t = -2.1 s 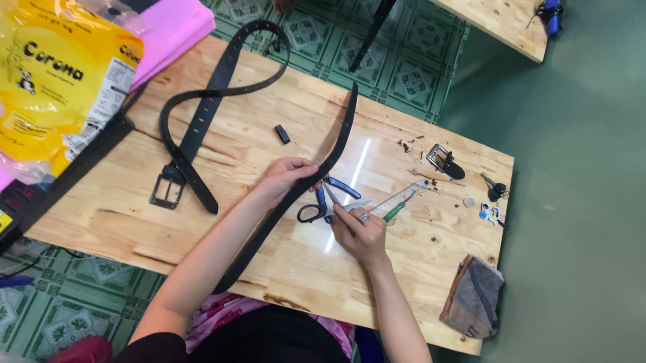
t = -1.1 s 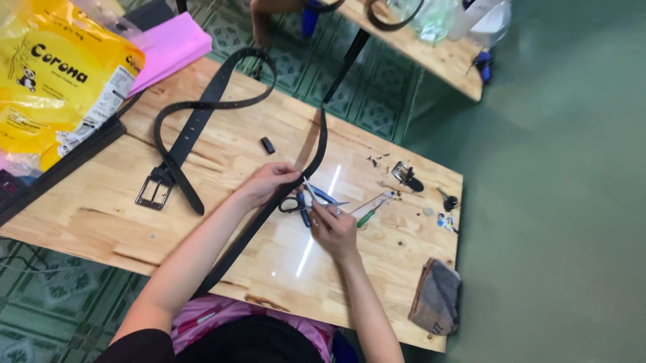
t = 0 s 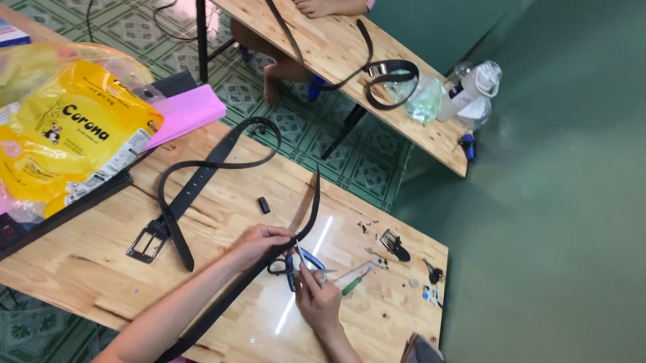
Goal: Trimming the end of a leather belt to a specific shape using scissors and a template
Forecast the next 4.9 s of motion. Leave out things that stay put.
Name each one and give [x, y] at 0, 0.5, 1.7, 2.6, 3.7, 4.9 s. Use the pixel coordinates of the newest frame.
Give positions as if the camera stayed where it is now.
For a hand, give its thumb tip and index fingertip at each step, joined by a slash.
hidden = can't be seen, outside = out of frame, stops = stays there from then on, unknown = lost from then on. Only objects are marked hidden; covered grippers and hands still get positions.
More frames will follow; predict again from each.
right hand: [299, 276]/[301, 263] [300, 276]/[302, 262] [311, 282]/[304, 271] [306, 279]/[304, 269] stops

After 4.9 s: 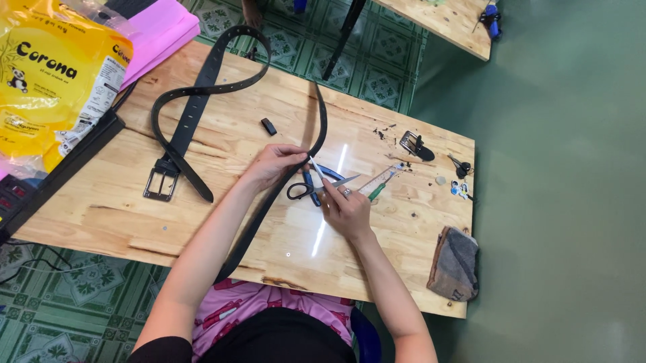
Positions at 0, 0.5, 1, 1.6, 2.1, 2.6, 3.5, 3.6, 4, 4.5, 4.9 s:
black leather strap without buckle: [283, 183] [278, 189] [280, 188] [274, 194] [270, 193] [270, 191] [272, 190] [272, 192] [277, 195] [268, 197] [268, 199]
large black-handled scissors: [322, 187] [329, 189] [315, 180] [323, 183] [319, 175] [318, 171] [325, 176] [326, 178] [326, 183] [323, 186] [321, 184]
left hand: [307, 157]/[309, 151] [307, 156]/[310, 161] [302, 148]/[306, 155] [302, 157]/[309, 159] [302, 154]/[306, 155] [299, 153]/[307, 153] [300, 156]/[307, 155] [302, 157]/[308, 157] [306, 160]/[312, 160] [305, 153]/[299, 173] [303, 153]/[308, 166]
right hand: [326, 192]/[320, 179] [343, 190]/[328, 182] [323, 186]/[317, 175] [329, 187]/[323, 178] [324, 183]/[316, 174] [323, 180]/[318, 169] [340, 178]/[326, 172] [341, 181]/[326, 175] [340, 188]/[325, 180] [341, 189]/[326, 181] [324, 192]/[319, 179]

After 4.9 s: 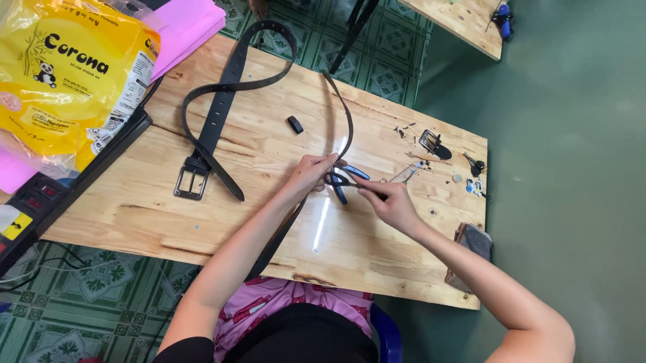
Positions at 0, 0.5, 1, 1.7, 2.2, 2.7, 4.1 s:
large black-handled scissors: [357, 185] [360, 176] [358, 174] [361, 192] [365, 196] [368, 196] [355, 180]
left hand: [340, 154]/[344, 167] [340, 155]/[331, 173] [339, 154]/[335, 170] [345, 158]/[329, 175] [348, 160]/[340, 177] [352, 158]/[345, 178] [336, 153]/[328, 171]
right hand: [360, 193]/[355, 179] [366, 185]/[358, 174] [362, 186]/[356, 176] [371, 193]/[359, 183] [366, 199]/[362, 186] [368, 199]/[364, 188] [370, 179]/[359, 174]

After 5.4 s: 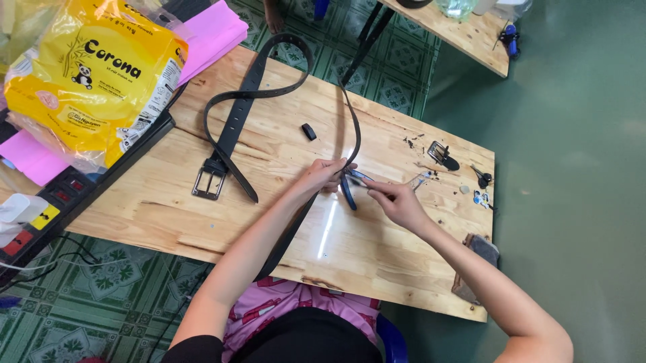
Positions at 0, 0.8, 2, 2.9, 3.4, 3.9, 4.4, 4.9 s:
right hand: [373, 191]/[363, 179] [378, 190]/[369, 181] [373, 187]/[375, 196] [387, 190]/[383, 188] [375, 187]/[378, 195] [376, 192]/[382, 195] [390, 188]/[385, 185] [372, 181]/[379, 195]

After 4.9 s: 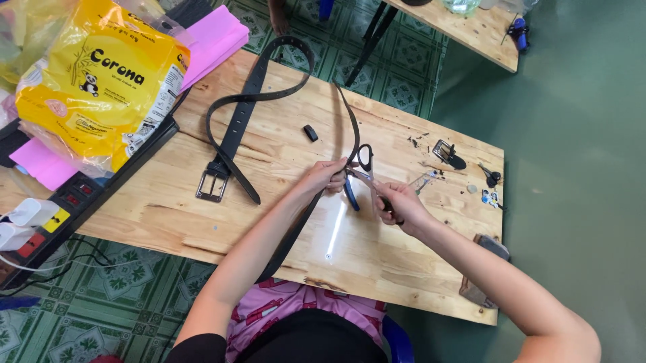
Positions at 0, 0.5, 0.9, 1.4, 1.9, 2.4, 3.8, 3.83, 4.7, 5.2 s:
right hand: [372, 181]/[379, 196] [385, 187]/[386, 184] [373, 185]/[376, 199] [383, 191]/[391, 188] [374, 189]/[386, 188] [372, 186]/[379, 195] [384, 194]/[384, 190] [384, 195]/[384, 190] [384, 200]/[390, 191] [380, 195]/[386, 194]

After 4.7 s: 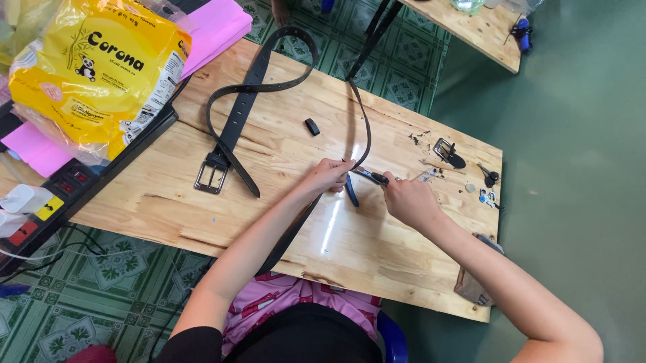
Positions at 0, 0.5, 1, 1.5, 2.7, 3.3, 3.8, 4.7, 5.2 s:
left hand: [358, 159]/[346, 178] [358, 158]/[343, 176] [357, 158]/[345, 177] [351, 155]/[360, 167] [351, 156]/[345, 174] [351, 155]/[343, 172] [350, 154]/[349, 172] [351, 153]/[339, 174] [351, 154]/[342, 173]
right hand: [387, 195]/[392, 187] [383, 191]/[389, 189] [384, 190]/[393, 190] [392, 189]/[389, 181] [376, 187]/[379, 189] [366, 178]/[381, 201] [374, 182]/[378, 188] [370, 181]/[372, 199] [379, 186]/[380, 190]

